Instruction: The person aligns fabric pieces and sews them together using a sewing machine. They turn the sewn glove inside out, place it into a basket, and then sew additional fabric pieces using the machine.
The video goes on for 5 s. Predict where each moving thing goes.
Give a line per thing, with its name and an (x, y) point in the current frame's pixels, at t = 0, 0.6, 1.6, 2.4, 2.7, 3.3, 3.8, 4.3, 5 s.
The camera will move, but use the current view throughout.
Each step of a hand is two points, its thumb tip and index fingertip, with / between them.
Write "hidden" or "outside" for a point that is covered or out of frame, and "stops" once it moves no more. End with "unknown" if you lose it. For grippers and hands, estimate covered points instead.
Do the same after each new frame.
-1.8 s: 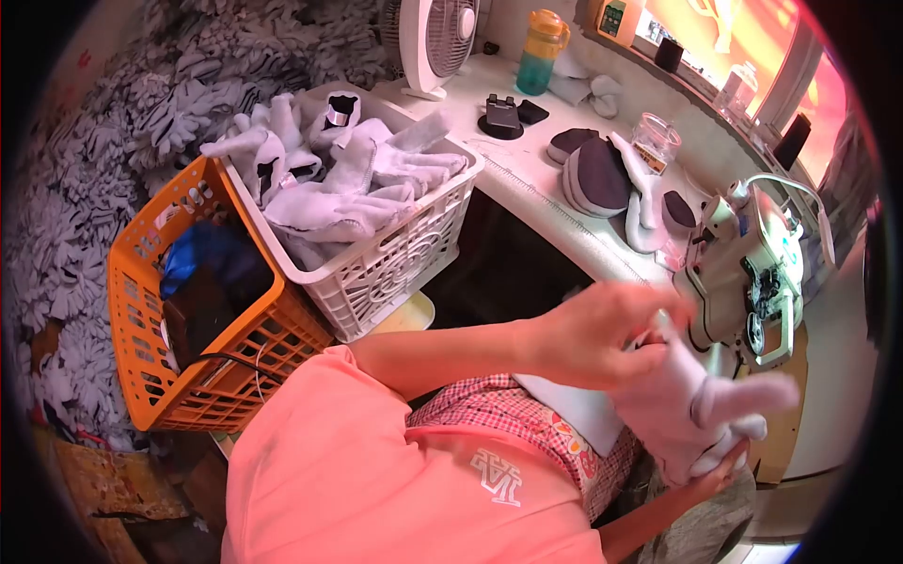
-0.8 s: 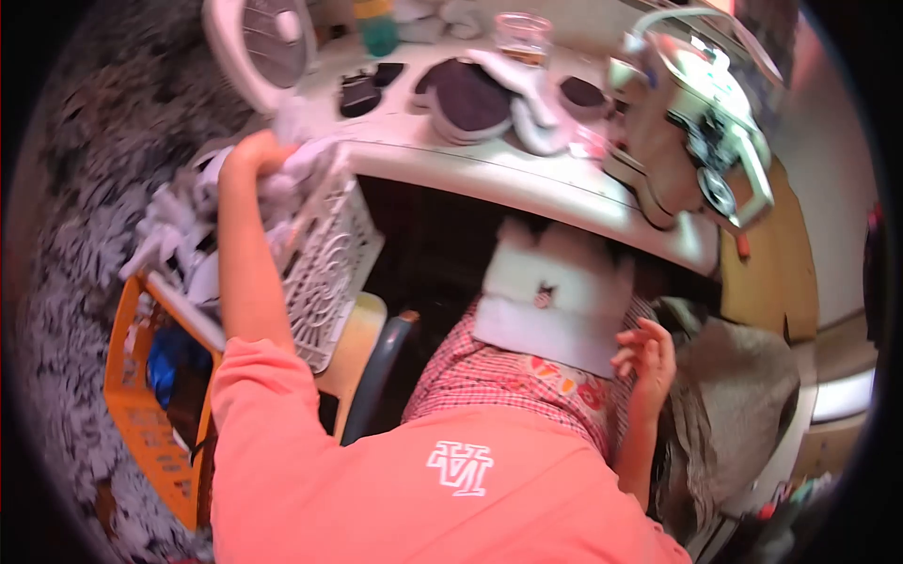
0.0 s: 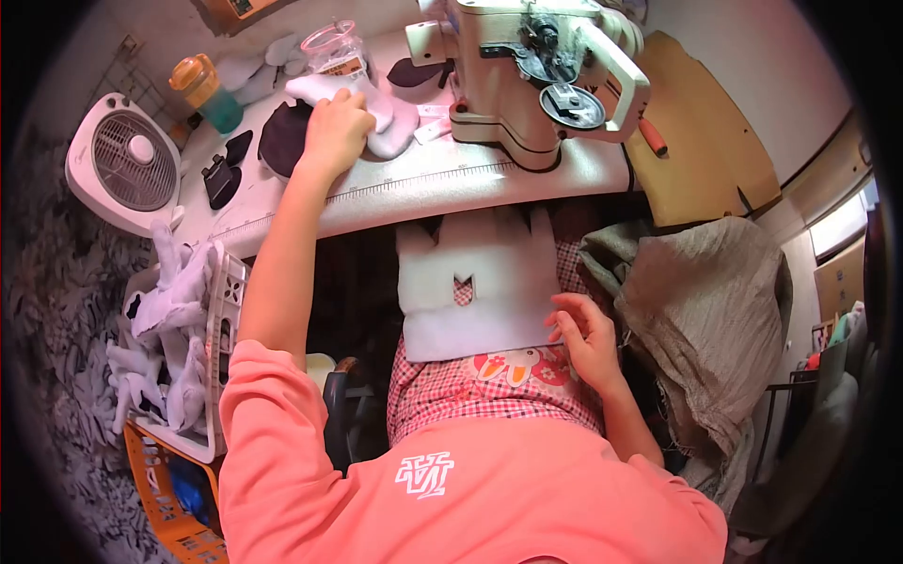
large white fleece panel with thumb hole: (477, 285) (477, 285) (518, 299) (493, 215) (488, 199) (518, 197) (470, 75) (469, 61) (469, 66)
black padded piece with white fleece backing: (391, 127) (519, 222) (597, 286) (536, 221) (531, 213) (547, 201) (530, 145) (535, 140) (549, 150)
left hand: (358, 134)/(367, 128) (496, 234)/(491, 240) (464, 261)/(466, 251) (533, 166)/(531, 168) (531, 157)/(530, 160) (532, 163)/(534, 149) (519, 92)/(526, 79) (531, 87)/(536, 70) (541, 88)/(542, 70)
right hand: (559, 316)/(556, 302) (526, 264)/(523, 223) (602, 257)/(586, 250) (543, 185)/(552, 185) (540, 183)/(552, 170) (547, 186)/(551, 159) (553, 134)/(559, 122) (562, 119)/(567, 103) (574, 111)/(571, 93)

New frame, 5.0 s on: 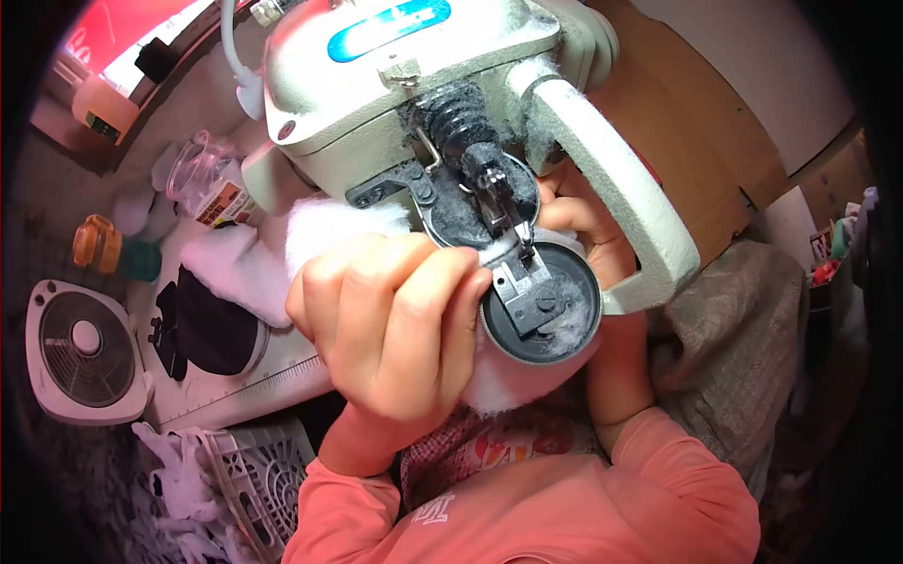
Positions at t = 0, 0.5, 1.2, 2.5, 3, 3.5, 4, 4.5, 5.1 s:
sewn white padded glove: (179, 474) (179, 474) hidden (190, 446) (187, 466) (200, 454) (136, 487) (181, 480) (181, 480)
large white fleece panel with thumb hole: (339, 237) (349, 241) (377, 290) stops
right hand: (536, 241)/(523, 193) (502, 257)/(500, 209) (358, 287)/(321, 269) (513, 386)/(513, 360) (512, 380)/(511, 359) outside unknown

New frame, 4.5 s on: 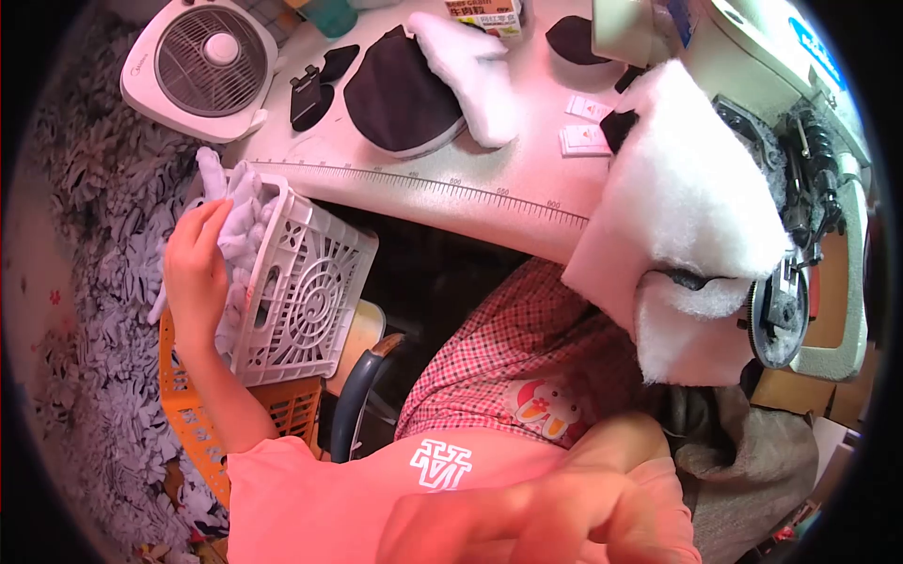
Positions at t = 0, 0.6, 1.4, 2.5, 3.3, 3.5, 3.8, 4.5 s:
large white fleece panel with thumb hole: (674, 190) (674, 190) (674, 190) (691, 153) (705, 184) (704, 176) (705, 168) (685, 270)
black padded piece with white fleece backing: (691, 329) (691, 329) (691, 329) (705, 322) (723, 311) (724, 311) (729, 303) (720, 302)
left hand: (209, 245)/(224, 202) (305, 289)/(330, 255) (703, 289)/(733, 280) (746, 251)/(766, 237) (757, 253)/(766, 238) (756, 258)/(767, 242) (755, 256)/(758, 240) (704, 149)/(745, 253)
right hand: (715, 554)/outside (722, 533)/outside outside (664, 349)/(697, 351) (675, 338)/(691, 361) (679, 339)/(693, 358) (683, 331)/(713, 315) (682, 326)/(707, 314)

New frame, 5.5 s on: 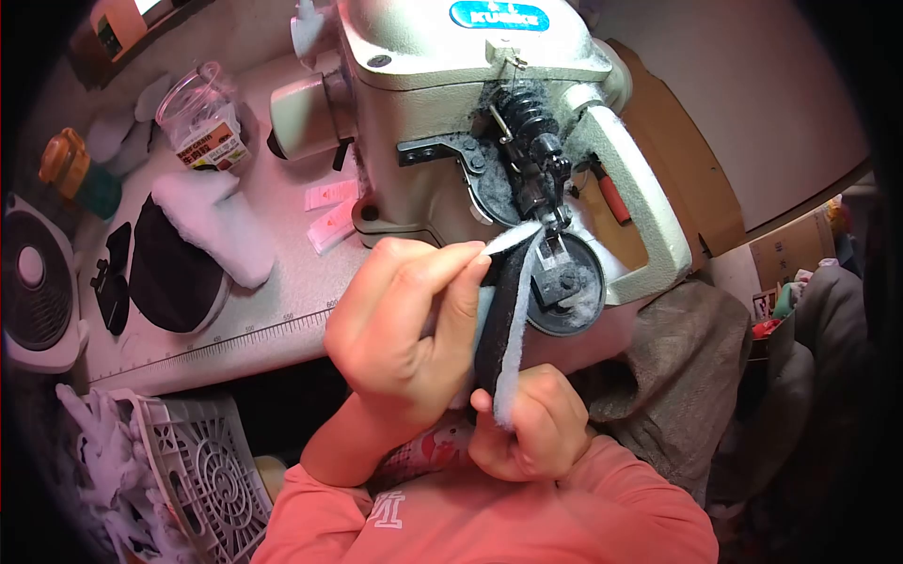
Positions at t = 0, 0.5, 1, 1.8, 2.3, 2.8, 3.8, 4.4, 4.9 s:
large white fleece panel with thumb hole: (497, 254) (511, 242) (484, 232) (458, 281) (423, 232) (439, 280) (418, 249) (453, 247) (445, 270)
black padded piece with white fleece backing: (505, 324) (503, 325) (504, 322) (507, 309) (506, 328) (491, 327) (525, 319) (496, 327) (504, 305)
left hand: (479, 259)/(468, 246) (499, 238)/(496, 228) (462, 261)/(455, 236) (493, 251)/(492, 239) (481, 276)/(460, 268) (458, 262)/(457, 247) (489, 276)/(467, 259) (456, 253)/(460, 238) (493, 249)/(492, 234)
right hand: (483, 397)/(478, 378) (473, 381)/(477, 360) (469, 379)/(481, 356) (470, 357)/(481, 339) (472, 388)/(479, 385) (436, 389)/(458, 385) (503, 366)/(505, 361) (447, 390)/(472, 394) (459, 357)/(476, 356)

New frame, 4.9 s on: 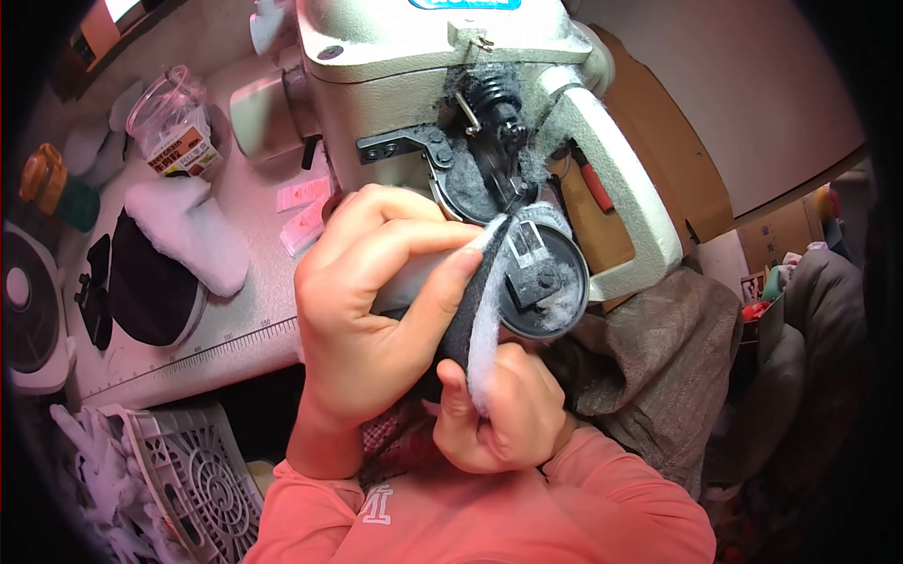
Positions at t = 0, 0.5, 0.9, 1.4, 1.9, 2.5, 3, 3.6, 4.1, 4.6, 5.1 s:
large white fleece panel with thumb hole: (412, 275) (427, 415) (374, 302) (285, 247) (287, 243) (352, 299) (349, 324) (372, 345) (325, 242) (238, 224) (346, 252)
black padded piece with white fleece backing: (477, 310) (483, 321) (471, 353) (456, 350) (471, 335) (483, 325) (485, 327) (490, 324) (489, 340) (489, 338) (471, 322)
left hand: (462, 251)/(461, 235) (420, 245)/(501, 276) (447, 320)/(436, 302) (398, 272)/(393, 257) (463, 249)/(461, 236) (276, 338)/(319, 296) (294, 350)/(352, 249) (397, 338)/(420, 253) (405, 287)/(410, 212) (429, 284)/(419, 171) (426, 330)/(405, 346)
right hand: (432, 366)/(450, 364) (492, 353)/(504, 332) (427, 391)/(439, 395) (404, 389)/(424, 398) (424, 368)/(433, 352) (438, 365)/(456, 353) (439, 369)/(461, 359) (454, 366)/(468, 355) (504, 348)/(511, 315) (495, 364)/(503, 339) (481, 347)/(490, 321)

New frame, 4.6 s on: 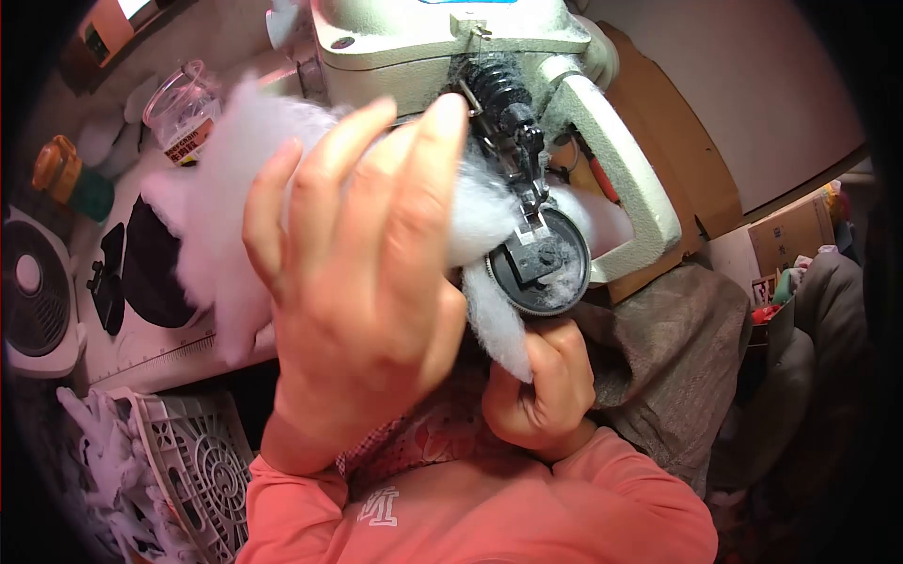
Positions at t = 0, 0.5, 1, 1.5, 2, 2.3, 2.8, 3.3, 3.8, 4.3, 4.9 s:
large white fleece panel with thumb hole: (254, 197) (356, 230) (300, 193) (369, 182) (385, 188) (389, 224) (373, 190) (418, 196) (448, 223) (445, 236) (449, 237)
black padded piece with white fleece backing: (494, 317) (475, 300) (477, 306) (481, 305) (491, 279) (499, 288) (489, 295) (480, 297) (486, 297) (493, 289) (496, 270)
left hand: (432, 253)/(423, 145) (431, 307)/(410, 321) (411, 248)/(399, 228) (448, 243)/(444, 234) (441, 251)/(446, 227) (462, 287)/(436, 258) (424, 240)/(408, 220) (446, 226)/(441, 216) (443, 222)/(449, 217) (481, 226)/(470, 204) (457, 230)/(454, 211)
right hand: (500, 345)/(507, 318) (486, 328)/(494, 299) (424, 351)/(432, 347) (431, 346)/(442, 342) (455, 334)/(463, 308) (494, 348)/(507, 312) (462, 358)/(463, 334) (444, 358)/(446, 341) (428, 364)/(452, 354) (440, 349)/(453, 335) (456, 320)/(460, 303)

